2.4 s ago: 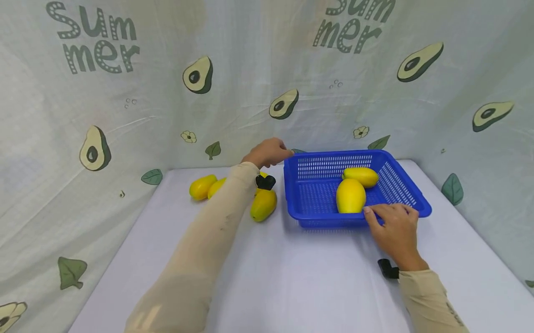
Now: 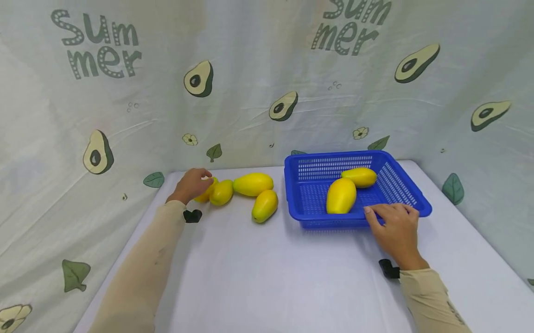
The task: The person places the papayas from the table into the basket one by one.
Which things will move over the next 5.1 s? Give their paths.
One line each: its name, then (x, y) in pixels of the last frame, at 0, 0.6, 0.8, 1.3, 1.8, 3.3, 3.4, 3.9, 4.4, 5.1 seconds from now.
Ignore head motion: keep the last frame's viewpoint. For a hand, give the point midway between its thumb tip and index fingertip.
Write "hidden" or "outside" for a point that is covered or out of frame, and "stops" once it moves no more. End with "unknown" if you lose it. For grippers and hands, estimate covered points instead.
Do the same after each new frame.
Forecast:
left hand: (210, 180) (197, 185) (198, 185) (200, 187) (196, 190) (192, 190) (192, 191) (196, 189) (195, 190) (189, 189)

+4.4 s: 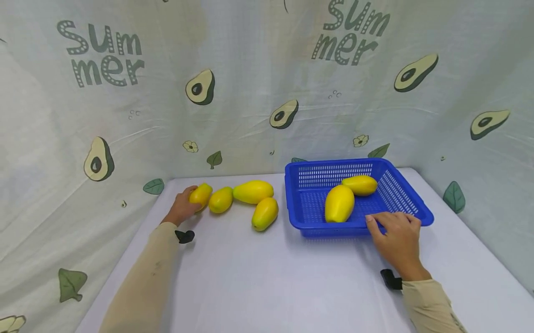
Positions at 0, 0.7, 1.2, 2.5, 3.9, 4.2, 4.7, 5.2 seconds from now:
small yellow papaya: (200, 196) (195, 197) (199, 192) (211, 178) (253, 168) (259, 166) (267, 164) (281, 159)
left hand: (196, 196) (189, 195) (195, 189) (207, 176) (251, 164) (256, 162) (266, 160) (281, 155)

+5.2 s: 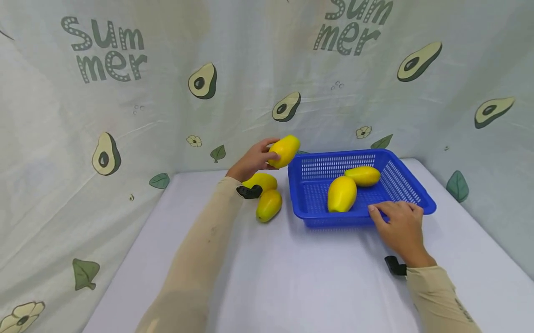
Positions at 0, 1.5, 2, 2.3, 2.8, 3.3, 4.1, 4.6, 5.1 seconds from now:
small yellow papaya: (284, 152) (315, 154) (316, 188) stops
left hand: (283, 148) (319, 153) (313, 153) (291, 151) (279, 164) (275, 195) (272, 206) stops

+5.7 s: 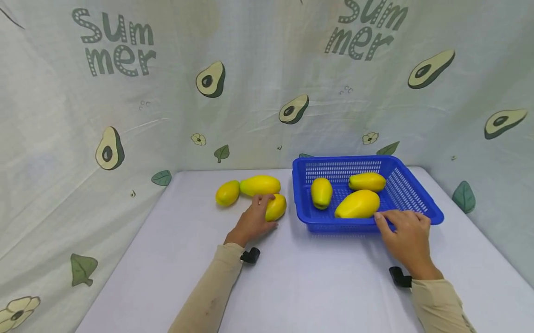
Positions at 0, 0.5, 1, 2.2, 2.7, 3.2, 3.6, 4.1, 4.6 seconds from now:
yellow papaya with green tip: (274, 208) (273, 208) (274, 208) (272, 200) (271, 187) (274, 179) (279, 170) (293, 157) (303, 144)
left hand: (277, 212) (276, 212) (275, 210) (272, 201) (272, 188) (275, 178) (280, 168) (293, 153) (302, 139)

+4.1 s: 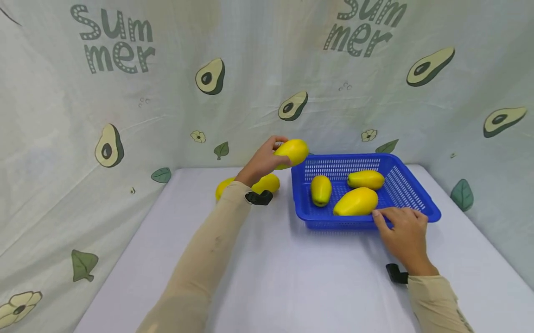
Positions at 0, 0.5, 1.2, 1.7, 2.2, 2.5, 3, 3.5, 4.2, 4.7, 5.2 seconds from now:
yellow papaya with green tip: (291, 154) (301, 141) (313, 134) (325, 136) (331, 142) (333, 141) (340, 142) (339, 145) (336, 189) stops
left hand: (291, 149) (300, 136) (318, 130) (329, 131) (338, 142) (341, 140) (350, 141) (348, 144) (345, 131) (326, 135) (315, 137)

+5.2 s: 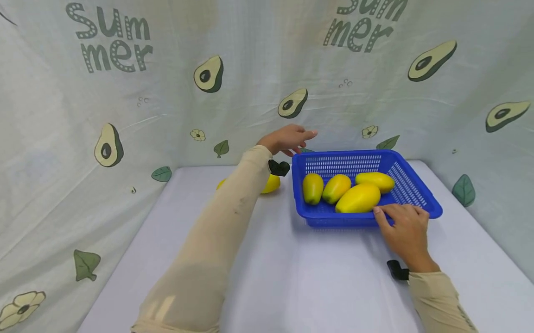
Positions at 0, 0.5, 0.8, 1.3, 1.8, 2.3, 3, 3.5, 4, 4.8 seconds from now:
left hand: (315, 135) (304, 137) (289, 144) (273, 149) (264, 161) (261, 171) (267, 178) (267, 180) (270, 180) (272, 186)

